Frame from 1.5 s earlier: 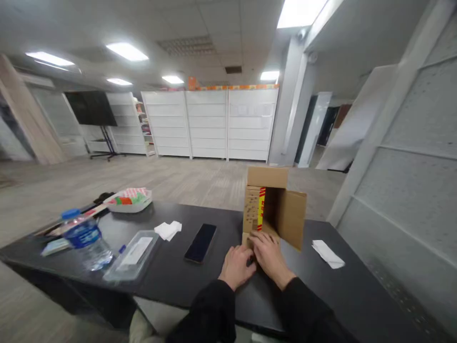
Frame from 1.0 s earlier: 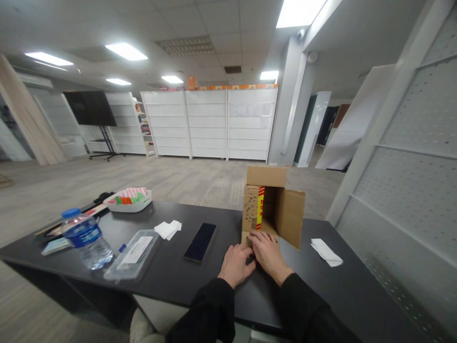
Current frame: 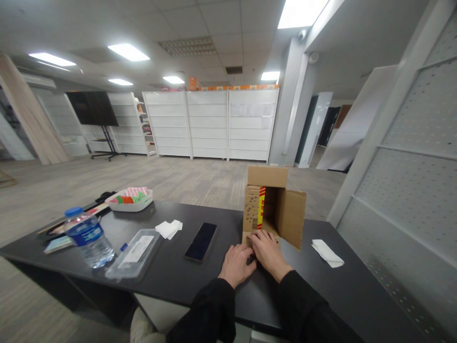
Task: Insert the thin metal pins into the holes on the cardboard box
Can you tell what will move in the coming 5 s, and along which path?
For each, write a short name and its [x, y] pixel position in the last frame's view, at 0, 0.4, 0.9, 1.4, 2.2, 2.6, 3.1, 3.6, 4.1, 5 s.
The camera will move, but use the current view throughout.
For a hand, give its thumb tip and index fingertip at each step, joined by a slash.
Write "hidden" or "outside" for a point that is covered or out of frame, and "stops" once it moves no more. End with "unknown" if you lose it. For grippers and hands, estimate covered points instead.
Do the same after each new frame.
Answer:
right hand: [255, 242]/[249, 239] [255, 241]/[250, 240] [259, 240]/[255, 239] [261, 240]/[256, 239] [260, 238]/[256, 236] [259, 236]/[256, 235] [258, 235]/[254, 234] [257, 239]/[255, 236] [261, 239]/[258, 235] [260, 239]/[254, 236]

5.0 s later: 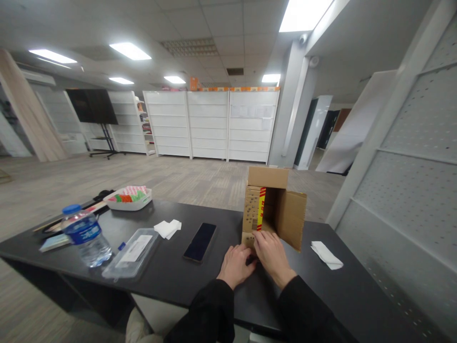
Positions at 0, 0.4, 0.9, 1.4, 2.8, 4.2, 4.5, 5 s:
right hand: [259, 239]/[253, 237] [261, 253]/[256, 254] [261, 258]/[257, 257] [261, 260]/[257, 260] [260, 260]/[254, 262] [257, 250]/[245, 241] [254, 250]/[244, 243] [250, 243]/[244, 243]

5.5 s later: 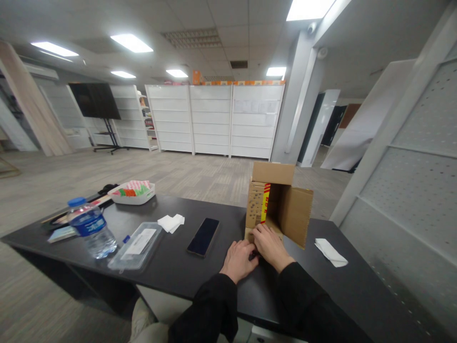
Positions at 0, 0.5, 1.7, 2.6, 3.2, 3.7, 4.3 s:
right hand: [257, 237]/[252, 236] [262, 238]/[259, 238] [268, 236]/[262, 234] stops

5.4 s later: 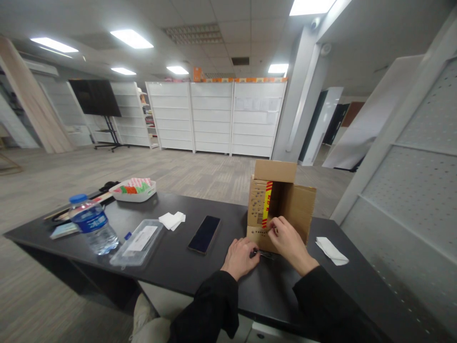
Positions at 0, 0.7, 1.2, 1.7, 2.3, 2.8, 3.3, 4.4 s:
thin metal pin: [273, 229] [269, 241] [261, 244] [260, 244] [269, 226] [267, 225] [262, 223] hidden
right hand: [274, 230]/[270, 230] [273, 247]/[266, 243] [265, 250]/[259, 247] [264, 249]/[259, 248] [272, 235]/[270, 233] [271, 234]/[269, 232] [267, 233]/[266, 229] [264, 232]/[264, 229]

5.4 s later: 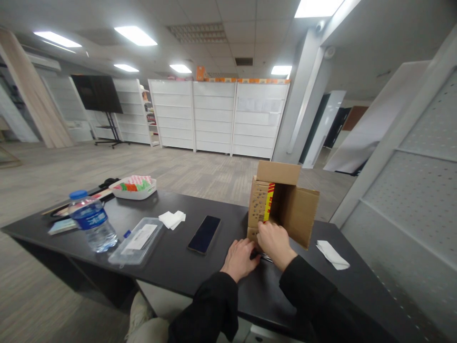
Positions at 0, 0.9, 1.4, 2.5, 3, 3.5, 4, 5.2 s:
right hand: [263, 231]/[262, 232] [266, 247]/[262, 244] [264, 249]/[257, 245] [274, 236]/[274, 236] [270, 235]/[270, 234] [270, 233]/[269, 233] [269, 236]/[267, 231] [278, 247]/[275, 250]

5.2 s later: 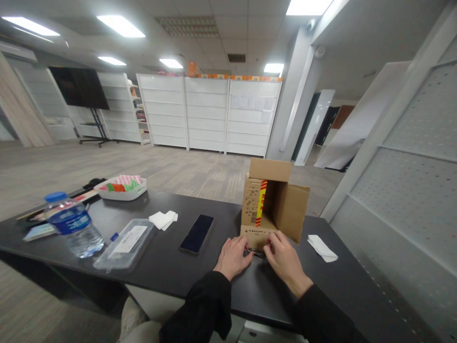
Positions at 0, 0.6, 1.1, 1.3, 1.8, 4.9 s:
right hand: [270, 244]/[268, 246] [259, 249]/[255, 252] [316, 244]/[315, 243] [325, 243]/[330, 241] [325, 244]/[326, 247] unknown

